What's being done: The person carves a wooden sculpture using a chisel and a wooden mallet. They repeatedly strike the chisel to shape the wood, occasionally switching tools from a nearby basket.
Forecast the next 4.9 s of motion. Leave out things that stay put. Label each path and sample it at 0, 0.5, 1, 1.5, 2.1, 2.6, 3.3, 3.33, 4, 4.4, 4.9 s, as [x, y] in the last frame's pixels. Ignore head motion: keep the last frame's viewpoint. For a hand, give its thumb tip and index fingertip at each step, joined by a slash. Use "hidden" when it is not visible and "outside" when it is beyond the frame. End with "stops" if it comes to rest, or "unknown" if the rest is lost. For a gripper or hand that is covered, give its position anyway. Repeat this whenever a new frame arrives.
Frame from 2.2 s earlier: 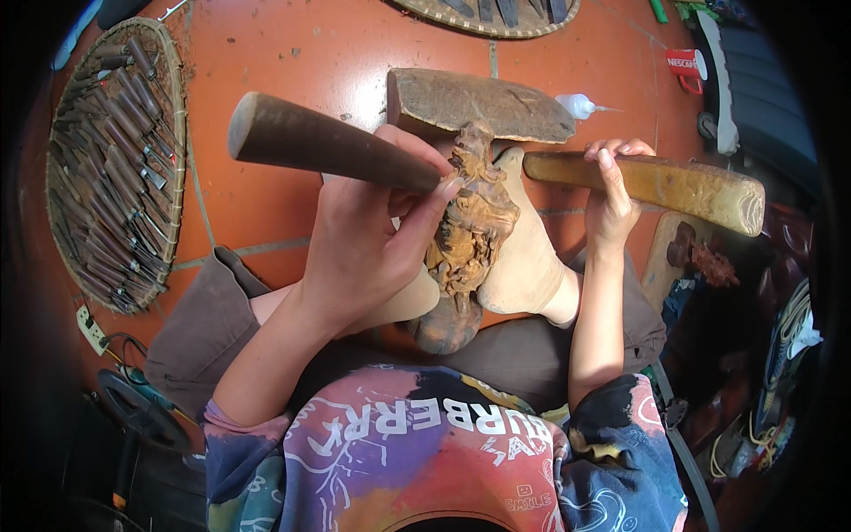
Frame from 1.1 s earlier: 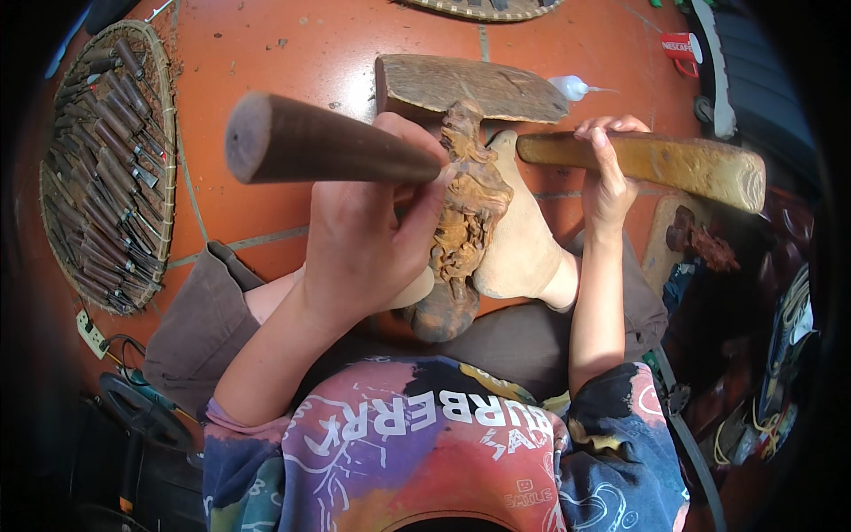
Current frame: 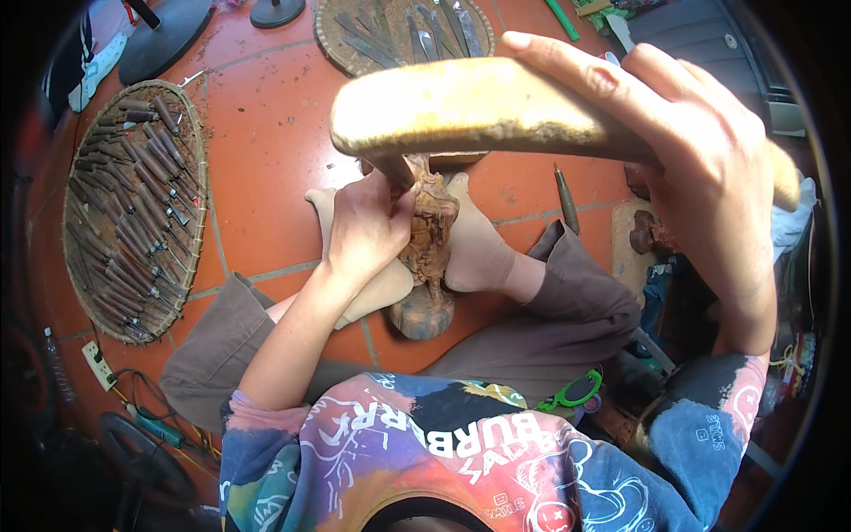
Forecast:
long wooden mallet: [558, 113] [595, 157] [556, 179] [561, 188] [553, 190] [534, 185] [545, 190] [547, 190] [559, 189] [477, 178] [553, 182]
chisel with dark brown handle: [396, 173] [166, 152] [107, 284] hidden hidden hidden hidden hidden hidden hidden hidden
wooden-handled flat chisel: hidden hidden hidden hidden hidden hidden [147, 131] [169, 124] [336, 99] [553, 118] [393, 114]
left hand: [404, 189]/[400, 184] [196, 162]/[197, 147] [127, 279]/[130, 292] [143, 256]/[142, 271] [116, 216]/[108, 216] [133, 186]/[127, 192] [151, 125]/[150, 111] [175, 118]/[166, 99] [394, 120]/[371, 122] [554, 150]/[519, 114] [355, 42]/[399, 67]
right hand: [658, 148]/[575, 55] [576, 194]/[586, 167] [536, 168]/[546, 163] [535, 176]/[545, 169] [516, 180]/[531, 173] [512, 182]/[511, 169] [504, 191]/[516, 178] [505, 191]/[517, 178] [522, 185]/[533, 173] [524, 181]/[534, 165] [528, 177]/[537, 162]

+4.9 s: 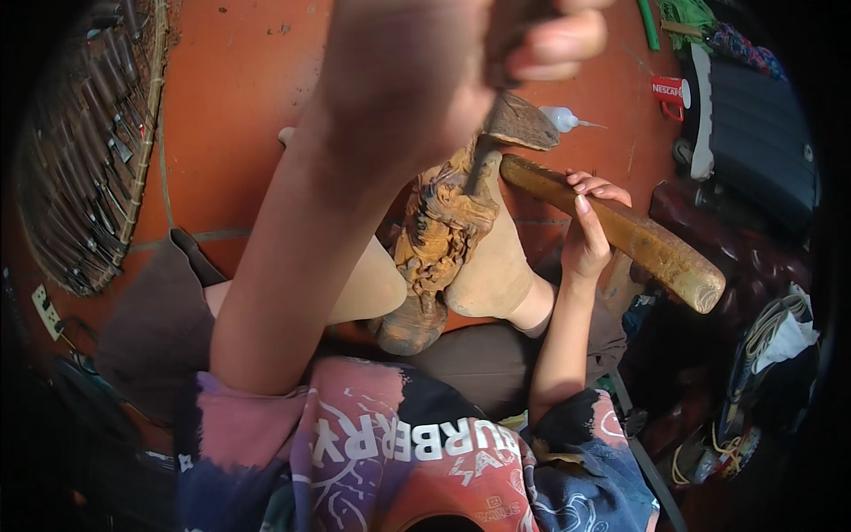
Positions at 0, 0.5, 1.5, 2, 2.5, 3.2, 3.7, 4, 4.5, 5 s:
long wooden mallet: [616, 225] [615, 221] [614, 222] [681, 191] [708, 182] [754, 166] [758, 172] [755, 175] [786, 178] [742, 149]
wooden-handled flat chisel: [503, 73] [445, 71] [465, 98] [499, 82] [537, 66] [563, 94] [476, 130] [474, 139] [489, 99] [570, 118]
left hand: outside outside outside outside outside/[549, 75] outside/[579, 115] outside/[519, 46] outside/[522, 49] outside/[523, 75] outside/[569, 102]
right hand: [590, 204]/[606, 191] [587, 202]/[603, 190] [590, 199]/[605, 189] [638, 184]/[653, 168] unknown

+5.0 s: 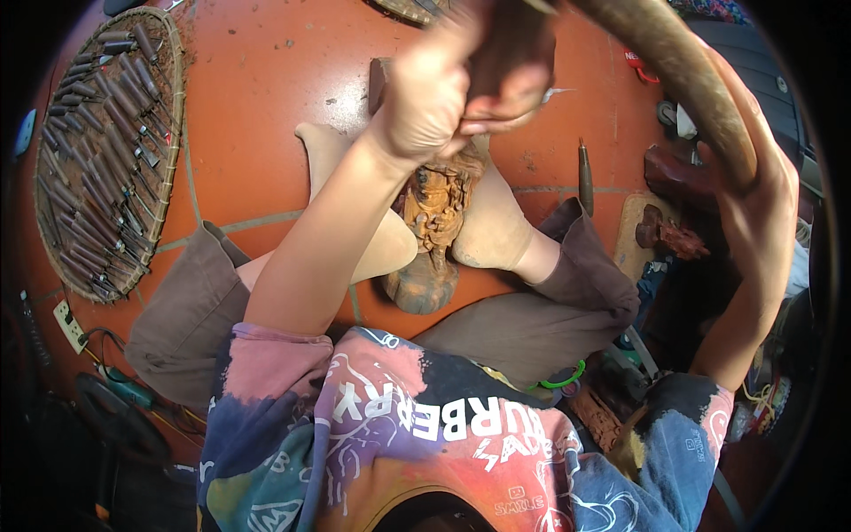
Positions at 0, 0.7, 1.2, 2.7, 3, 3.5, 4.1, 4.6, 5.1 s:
long wooden mallet: [672, 60] [706, 88] [704, 91] [643, 116] [616, 236] [570, 226] stops
wooden-handled flat chisel: [505, 60] [432, 70] [438, 77] [473, 74] [149, 58] [386, 245] [78, 229] [94, 225] hidden
left hand: outside/[501, 49] outside/[410, 19] outside/[417, 24] outside/[469, 92] unknown
right hand: [704, 138]/[706, 61] [680, 159]/[691, 106] [682, 162]/[690, 105] [693, 204]/[710, 124] [609, 236]/[598, 211] [577, 218]/[546, 200] stops

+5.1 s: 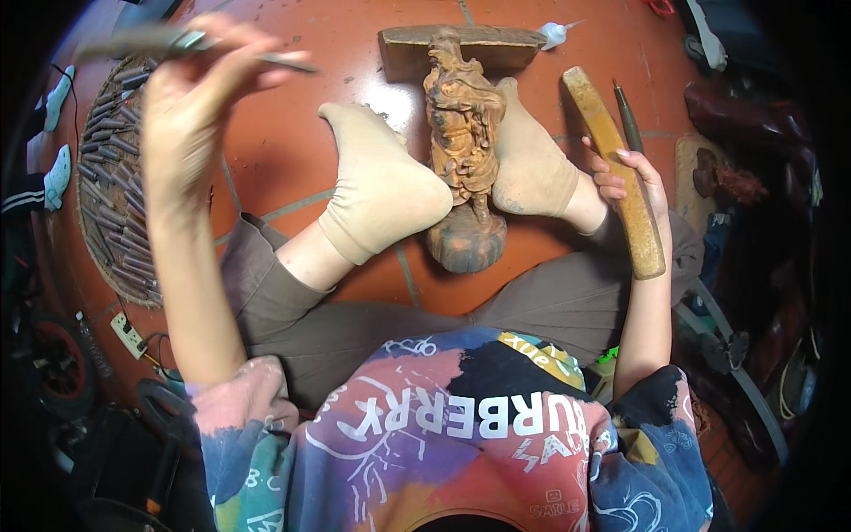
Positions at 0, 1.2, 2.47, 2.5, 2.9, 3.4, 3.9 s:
long wooden mallet: [622, 169] [618, 165] hidden hidden [710, 123] [613, 175] [615, 180]
wooden-handled chisel with metal collar: [186, 44] [441, 54] [496, 37] [512, 38] [260, 11] [157, 95] [444, 55]
left hand: [251, 48]/[250, 38] [450, 52]/[447, 44] [469, 64]/[496, 45] [477, 66]/[504, 47] outside [230, 84]/[226, 84] [441, 48]/[432, 44]
right hand: [620, 152]/[586, 141] [616, 152]/[583, 139] [499, 156]/[479, 108] [518, 154]/[500, 102] [687, 173]/[694, 127] [597, 189]/[601, 170] [605, 183]/[587, 143]

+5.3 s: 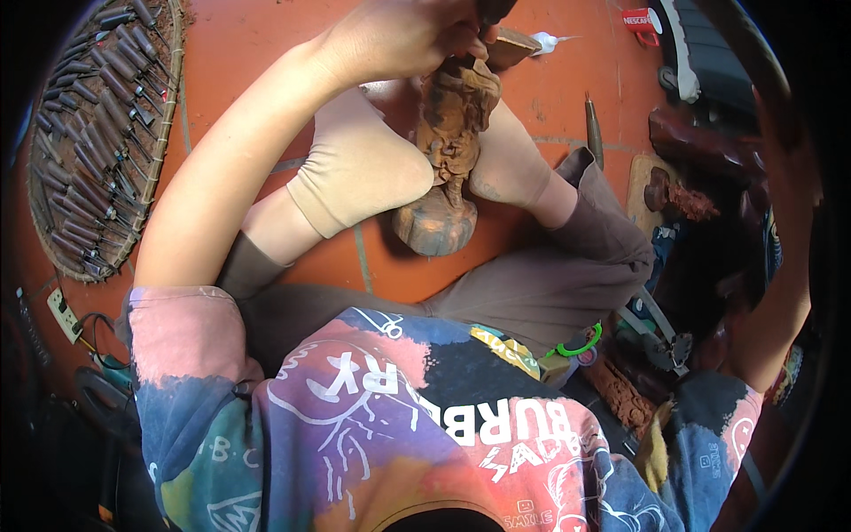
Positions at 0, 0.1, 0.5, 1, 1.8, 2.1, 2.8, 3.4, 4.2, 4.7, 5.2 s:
long wooden mallet: hidden hidden [744, 85] [716, 119] [593, 196] [595, 197] [598, 197] [598, 196] [594, 196] [588, 190] [591, 197]
wooden-handled chisel with metal collar: [489, 16] [514, 16] [531, 13] outside [77, 235] [84, 239] hidden hidden hidden hidden hidden
chisel with long brown handle: hidden hidden hidden hidden hidden hidden hidden hidden [126, 126] [121, 122] outside
left hand: [462, 33]/[481, 16] [485, 38]/[505, 27] [491, 52]/[504, 44] outside [88, 226]/[88, 234] [79, 231]/[85, 236] [98, 234]/[95, 245] [89, 244]/[90, 251] [148, 110]/[149, 111] [143, 99]/[144, 109] [410, 23]/[426, 8]
right hand: [645, 121]/[634, 25] [729, 152]/[740, 66] [762, 171]/[768, 91] [693, 208]/[723, 146] [584, 194]/[578, 168] [587, 193]/[583, 174] [591, 191]/[583, 158] [589, 189]/[581, 158] [583, 188]/[572, 167] [580, 186]/[565, 166] [584, 195]/[568, 172]

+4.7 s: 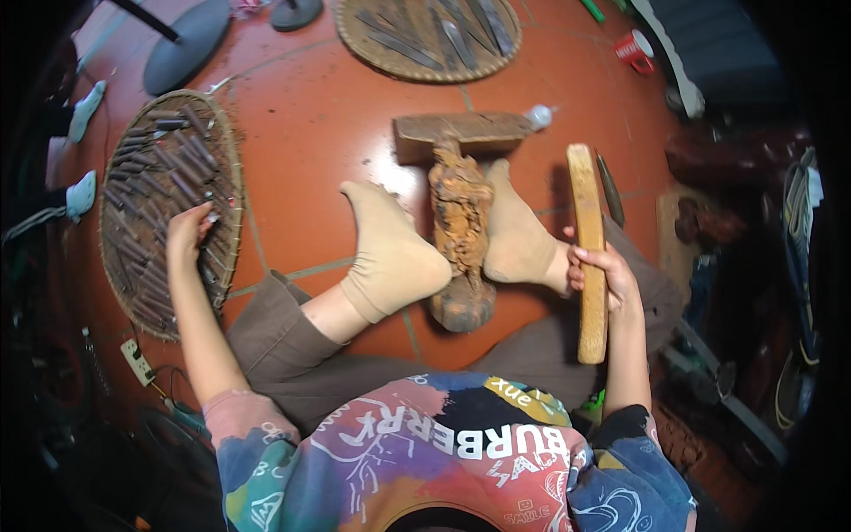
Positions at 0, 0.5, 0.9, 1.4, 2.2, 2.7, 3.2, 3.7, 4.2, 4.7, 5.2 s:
long wooden mallet: [590, 250] [592, 257] [594, 255] [598, 253] [615, 194] [625, 174] [636, 208] [618, 180] [610, 208] [622, 222] [677, 186]
chisel with long brown handle: [190, 219] [351, 136] [409, 125] [413, 128] [420, 134] [437, 144] [434, 153] [424, 157] [416, 189] [405, 233] [391, 291]
left hand: [208, 202]/[209, 210] [397, 167]/[403, 156] [435, 156]/[440, 150] [439, 157]/[448, 147] [443, 161]/[457, 161] [455, 166]/[462, 163] [437, 159]/[453, 159] [430, 162]/[450, 163] [435, 170]/[457, 159] [465, 184]/[486, 166] [477, 269]/[462, 273]
right hand: [580, 250]/[569, 232] [582, 258]/[570, 238] [584, 256]/[571, 235] [585, 254]/[571, 232] [603, 230]/[605, 174] [692, 197]/[676, 110] [672, 223]/[703, 179] [661, 208]/[701, 172] [667, 210]/[679, 183] [671, 215]/[667, 186] [674, 234]/[691, 187]

